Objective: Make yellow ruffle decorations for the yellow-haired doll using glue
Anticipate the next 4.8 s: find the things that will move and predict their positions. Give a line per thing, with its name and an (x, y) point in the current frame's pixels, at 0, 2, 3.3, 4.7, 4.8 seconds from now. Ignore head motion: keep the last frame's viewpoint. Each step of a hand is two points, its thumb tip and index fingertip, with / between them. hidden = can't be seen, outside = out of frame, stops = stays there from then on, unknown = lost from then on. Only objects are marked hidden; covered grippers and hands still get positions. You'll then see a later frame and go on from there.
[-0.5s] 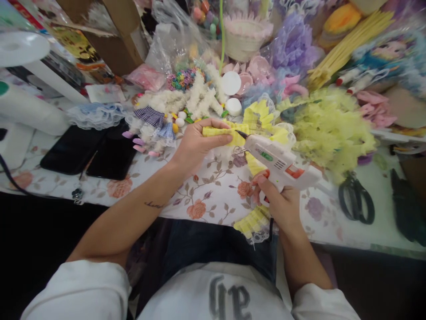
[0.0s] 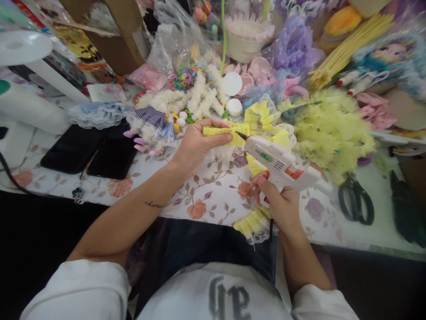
white hot glue gun: (278, 163) outside stops
yellow lace-edged ruffle strip: (254, 148) (264, 151) (259, 156) stops
left hand: (235, 137)/(227, 130) (244, 145)/(232, 137) (240, 149)/(237, 148) stops
right hand: (257, 177)/(257, 190) (355, 175)/(352, 164) (246, 148)/(247, 150) stops

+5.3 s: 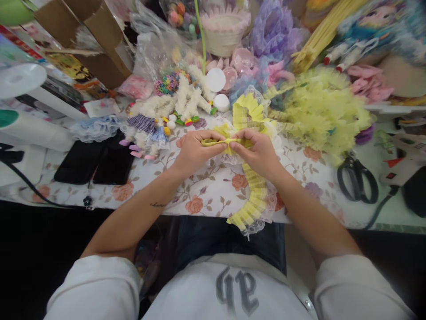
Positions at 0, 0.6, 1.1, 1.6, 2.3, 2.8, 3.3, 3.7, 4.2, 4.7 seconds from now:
yellow lace-edged ruffle strip: (246, 147) (247, 147) (246, 146) (245, 147) (244, 148) (245, 148) (245, 141) (242, 140) (247, 134) (246, 130)
left hand: (228, 145)/(227, 144) (229, 144)/(225, 143) (227, 145)/(223, 144) (226, 147)/(226, 147) (227, 149)/(224, 147) (228, 148)/(225, 147) (213, 119)/(232, 132) (245, 145)/(238, 128) (252, 132)/(246, 129) (242, 134)/(239, 125)
right hand: (231, 143)/(232, 145) (231, 143)/(235, 145) (229, 144)/(230, 144) (228, 144)/(229, 149) (227, 145)/(228, 149) (226, 143)/(231, 151) (246, 126)/(248, 135) (242, 129)/(243, 138) (252, 125)/(252, 134) (249, 125)/(245, 136)

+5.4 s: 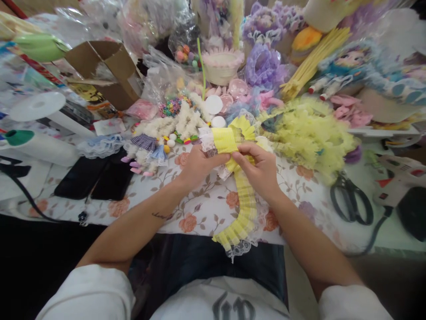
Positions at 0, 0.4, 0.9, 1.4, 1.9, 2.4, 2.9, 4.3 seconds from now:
left hand: (233, 155)/(231, 148) (239, 166)/(234, 145) (234, 158)/(230, 153) (234, 157)/(232, 152) (231, 155)/(232, 160) (237, 157)/(229, 161) (235, 153)/(220, 164) (235, 156)/(233, 157)
right hand: (234, 152)/(232, 154) (237, 150)/(240, 157) (235, 150)/(238, 159) (235, 150)/(238, 158) (234, 151)/(238, 159) (237, 152)/(242, 162) (238, 150)/(242, 159) (232, 152)/(241, 162)

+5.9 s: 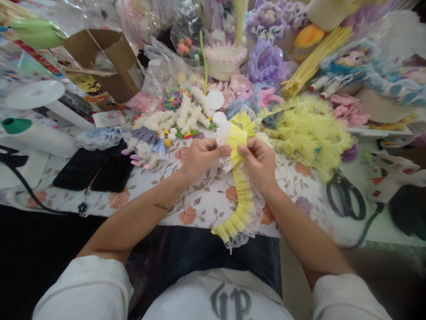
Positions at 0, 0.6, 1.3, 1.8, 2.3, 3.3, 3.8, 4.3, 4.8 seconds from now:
yellow lace-edged ruffle strip: (238, 153) (239, 153) (239, 159) (232, 150) (254, 147) (239, 148) (252, 157) (249, 157) (243, 162)
right hand: (239, 147)/(245, 154) (242, 144)/(248, 152) (231, 148)/(229, 155) (232, 194)/(228, 175) (361, 111)/(355, 103) (242, 167)/(234, 162) (255, 176)/(243, 159) (246, 160)/(248, 164) (224, 173)/(226, 164)

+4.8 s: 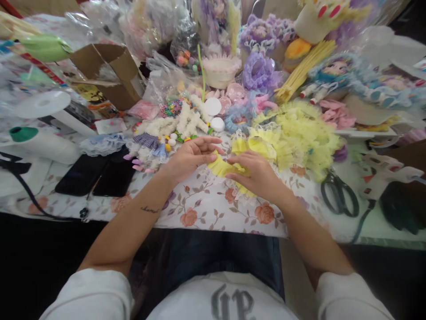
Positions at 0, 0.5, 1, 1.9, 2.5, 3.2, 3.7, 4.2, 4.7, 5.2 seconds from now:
yellow lace-edged ruffle strip: (241, 164) (242, 167) (242, 169) (237, 159) (238, 156) (234, 160) stops
left hand: (220, 157)/(222, 143) (227, 161)/(230, 149) (230, 165)/(234, 157) (216, 147)/(210, 144) (223, 164)/(221, 150) (217, 158)/(214, 157) (225, 159)/(220, 158) (227, 159)/(219, 158) (229, 165)/(223, 157) (230, 166)/(225, 160)
right hand: (223, 175)/(224, 167) (231, 165)/(232, 171) (230, 165)/(228, 170) (238, 164)/(243, 166) (247, 156)/(251, 155) (238, 163)/(238, 157) (242, 154)/(236, 158) (231, 163)/(231, 155) (234, 163)/(230, 156) (228, 165)/(228, 161)

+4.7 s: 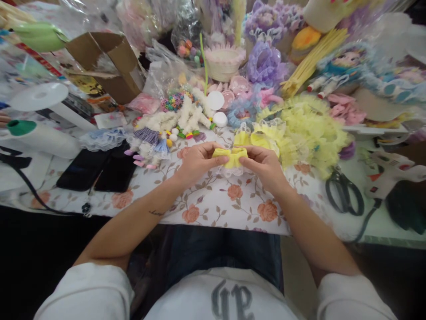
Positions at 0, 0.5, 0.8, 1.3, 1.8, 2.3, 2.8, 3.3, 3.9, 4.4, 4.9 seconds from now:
yellow lace-edged ruffle strip: (236, 156) (236, 156) (236, 157) (235, 161) (234, 163) (235, 162) (236, 162) (235, 162) (236, 161) (235, 161) (225, 152)
left hand: (232, 162)/(226, 153) (234, 162)/(228, 156) (233, 162)/(227, 156) (234, 166)/(230, 148) (231, 167)/(228, 160) (234, 174)/(231, 150) (234, 170)/(228, 161) (233, 168)/(226, 165) (234, 167)/(228, 164) (234, 165)/(226, 163) (219, 149)/(208, 148)
right hand: (238, 159)/(233, 152) (232, 161)/(231, 157) (233, 161)/(236, 162) (235, 160)/(234, 161) (232, 165)/(230, 162) (236, 159)/(234, 160) (236, 159)/(235, 160) (234, 161)/(234, 163) (230, 164)/(232, 164) (230, 165)/(231, 164) (238, 154)/(234, 144)

